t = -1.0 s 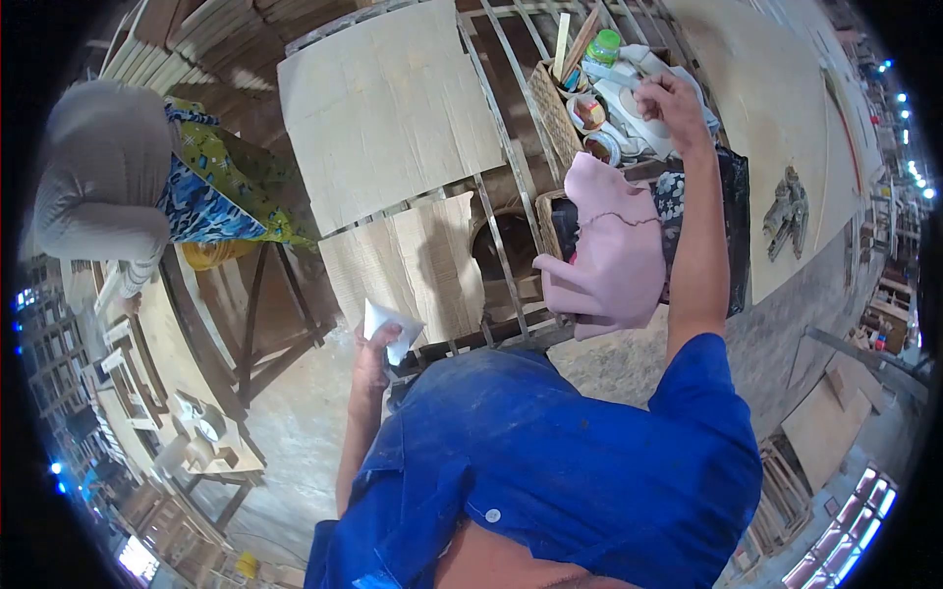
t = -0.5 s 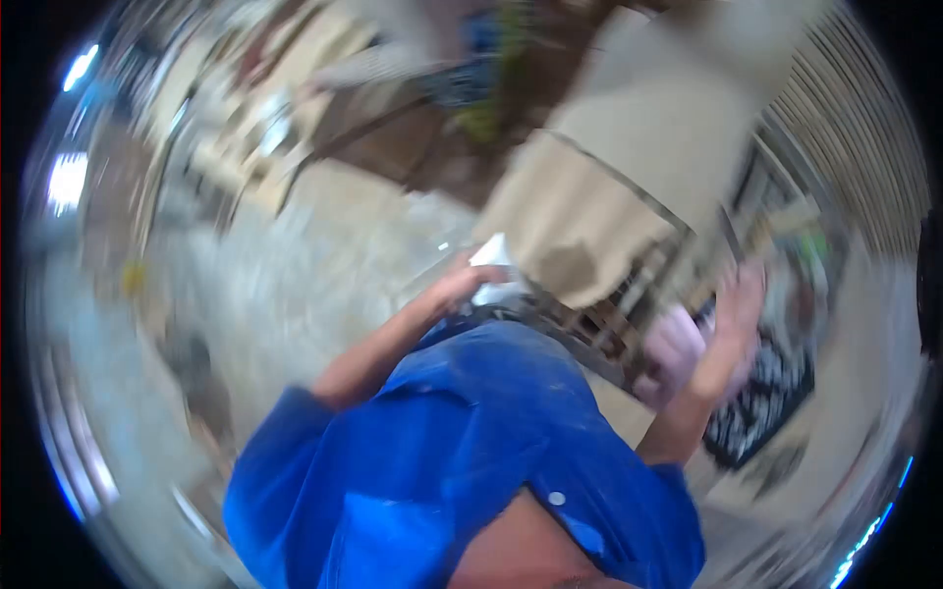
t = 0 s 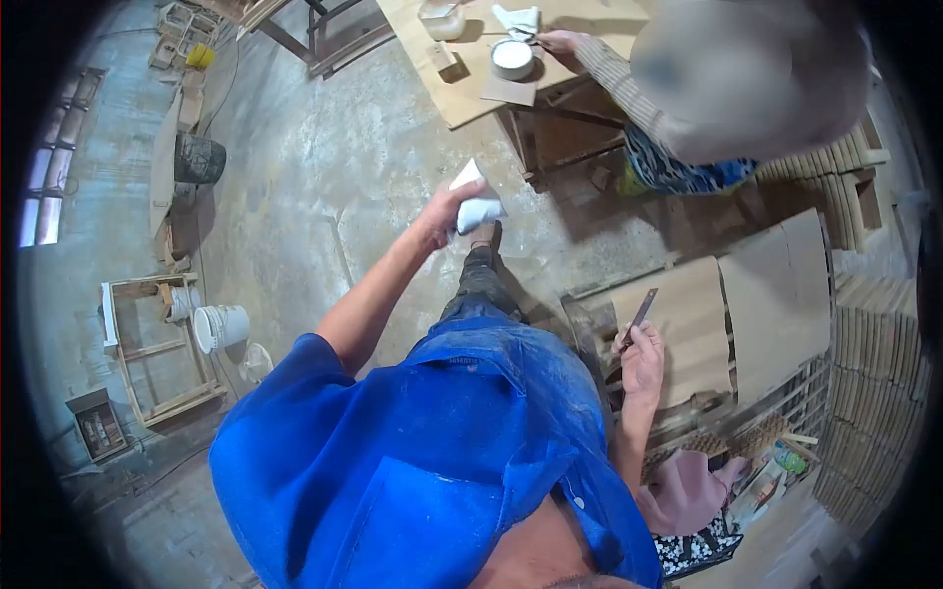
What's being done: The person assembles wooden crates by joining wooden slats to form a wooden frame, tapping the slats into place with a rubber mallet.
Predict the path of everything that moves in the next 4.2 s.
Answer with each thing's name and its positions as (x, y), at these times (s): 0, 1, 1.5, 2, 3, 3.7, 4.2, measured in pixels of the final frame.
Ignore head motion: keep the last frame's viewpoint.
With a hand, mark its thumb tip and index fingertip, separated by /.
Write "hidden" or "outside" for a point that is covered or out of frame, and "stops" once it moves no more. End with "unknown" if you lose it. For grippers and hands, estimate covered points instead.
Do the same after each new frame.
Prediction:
white plastic glue pouch: (476, 199) (449, 136) (449, 138) (449, 138) (450, 143) (454, 144) (444, 132)
flat metal knife blade: (639, 315) (458, 109) (453, 113) (453, 111) (457, 120) (465, 113) (477, 93)
left hand: (485, 183)/(490, 190) (449, 120)/(456, 135) (449, 123)/(457, 136) (450, 125)/(457, 137) (452, 129)/(458, 140) (454, 130)/(462, 141) (442, 116)/(454, 129)
right hand: (636, 329)/(635, 325) (468, 119)/(466, 108) (465, 125)/(461, 110) (464, 121)/(461, 109) (471, 139)/(467, 120) (476, 127)/(471, 113) (482, 100)/(485, 102)

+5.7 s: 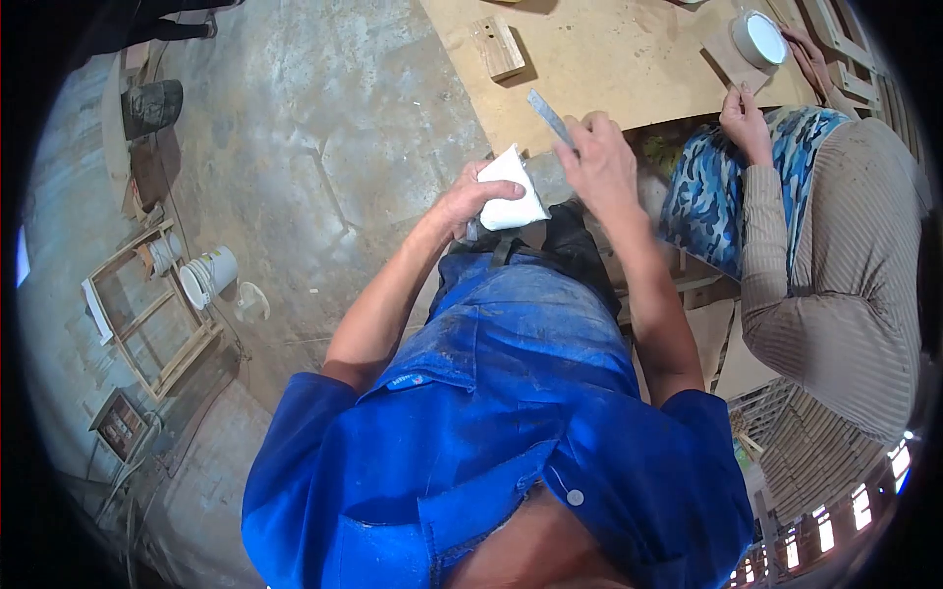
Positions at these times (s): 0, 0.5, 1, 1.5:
flat metal knife blade: (553, 121) (544, 128) (555, 140) (533, 149)
right hand: (569, 145)/(576, 129) (560, 150)/(566, 139) (570, 162)/(570, 145) (550, 169)/(546, 154)

